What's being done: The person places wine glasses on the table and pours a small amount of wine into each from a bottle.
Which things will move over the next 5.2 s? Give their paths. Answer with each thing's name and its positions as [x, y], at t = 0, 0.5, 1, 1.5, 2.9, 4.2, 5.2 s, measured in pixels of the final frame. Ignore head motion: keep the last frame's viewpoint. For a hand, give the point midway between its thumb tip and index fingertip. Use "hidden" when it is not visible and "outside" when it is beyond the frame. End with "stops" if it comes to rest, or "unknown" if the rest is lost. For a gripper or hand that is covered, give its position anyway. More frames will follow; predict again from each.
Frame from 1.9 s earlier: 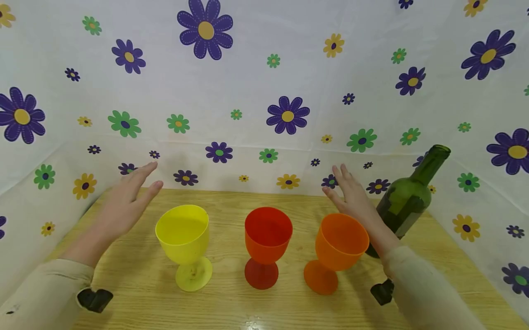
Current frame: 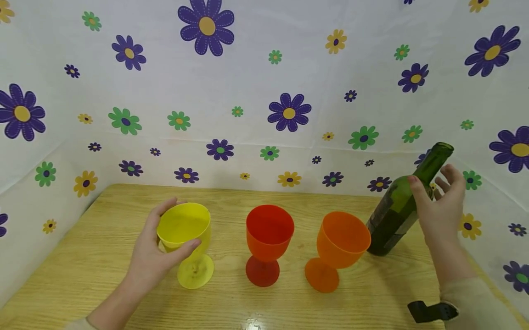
green glass wine bottle: [406, 199] [405, 199] [404, 199] [403, 199] [345, 171] [275, 173] [264, 175]
right hand: [427, 170] [408, 170] [407, 172] [402, 170] [336, 150] [245, 171] [228, 188]

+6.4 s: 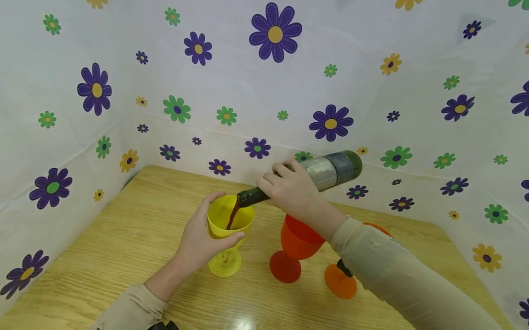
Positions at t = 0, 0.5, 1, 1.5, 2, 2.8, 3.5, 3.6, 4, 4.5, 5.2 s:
green glass wine bottle: [304, 178] [304, 179] [305, 178] [308, 178] [309, 179] [310, 179] [313, 179] [313, 179] [311, 178] [306, 179] [295, 186]

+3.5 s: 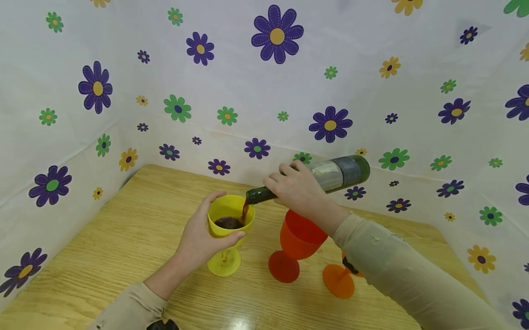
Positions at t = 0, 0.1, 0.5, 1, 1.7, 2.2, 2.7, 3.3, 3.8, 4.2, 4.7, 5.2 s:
green glass wine bottle: [312, 180] [312, 179] [310, 178] [305, 180] [294, 186] [291, 187] [292, 188] [299, 185] [313, 184] [333, 186] [353, 194] [369, 199]
left hand: [237, 211] [237, 211] [237, 210] [237, 210] [237, 210] [237, 211] [237, 210] [237, 210] [236, 210] [236, 208] [255, 221] [300, 238]
right hand: [272, 190] [272, 189] [270, 189] [266, 189] [256, 193] [253, 197] [255, 197] [263, 189] [279, 181] [302, 177] [323, 185] [335, 194]

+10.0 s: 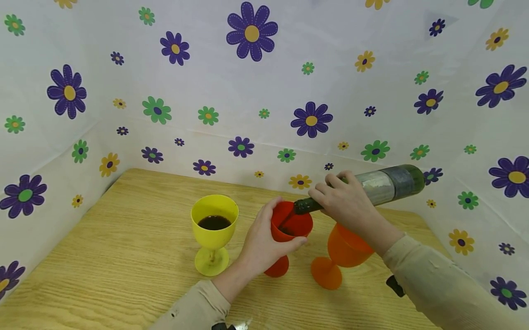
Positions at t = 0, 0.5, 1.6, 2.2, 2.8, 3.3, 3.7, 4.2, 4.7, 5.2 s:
green glass wine bottle: [362, 190] [362, 190] [362, 193] [364, 194] [369, 193] [373, 199] [383, 204] [399, 215] [407, 224] [417, 231]
right hand: [317, 200] [318, 199] [319, 201] [321, 201] [324, 199] [330, 197] [341, 196] [358, 203] [364, 211] [374, 215]

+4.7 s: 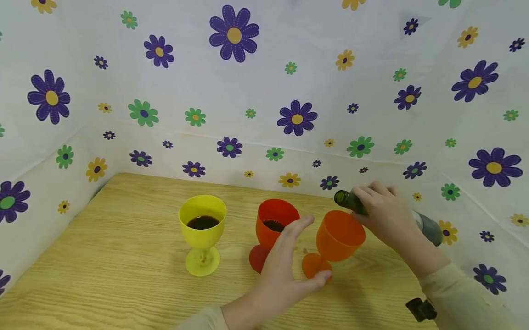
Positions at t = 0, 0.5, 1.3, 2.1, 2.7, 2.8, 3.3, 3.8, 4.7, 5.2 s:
green glass wine bottle: [390, 215] [400, 222] [414, 223] [421, 221] [424, 219] [425, 219] [426, 219] [426, 217] [428, 214] [428, 212]
left hand: [322, 240] [333, 235] [342, 224] stops
right hand: [349, 205] [359, 208] [366, 214] [369, 215] [370, 215] [370, 215] [371, 214] [371, 213] stops

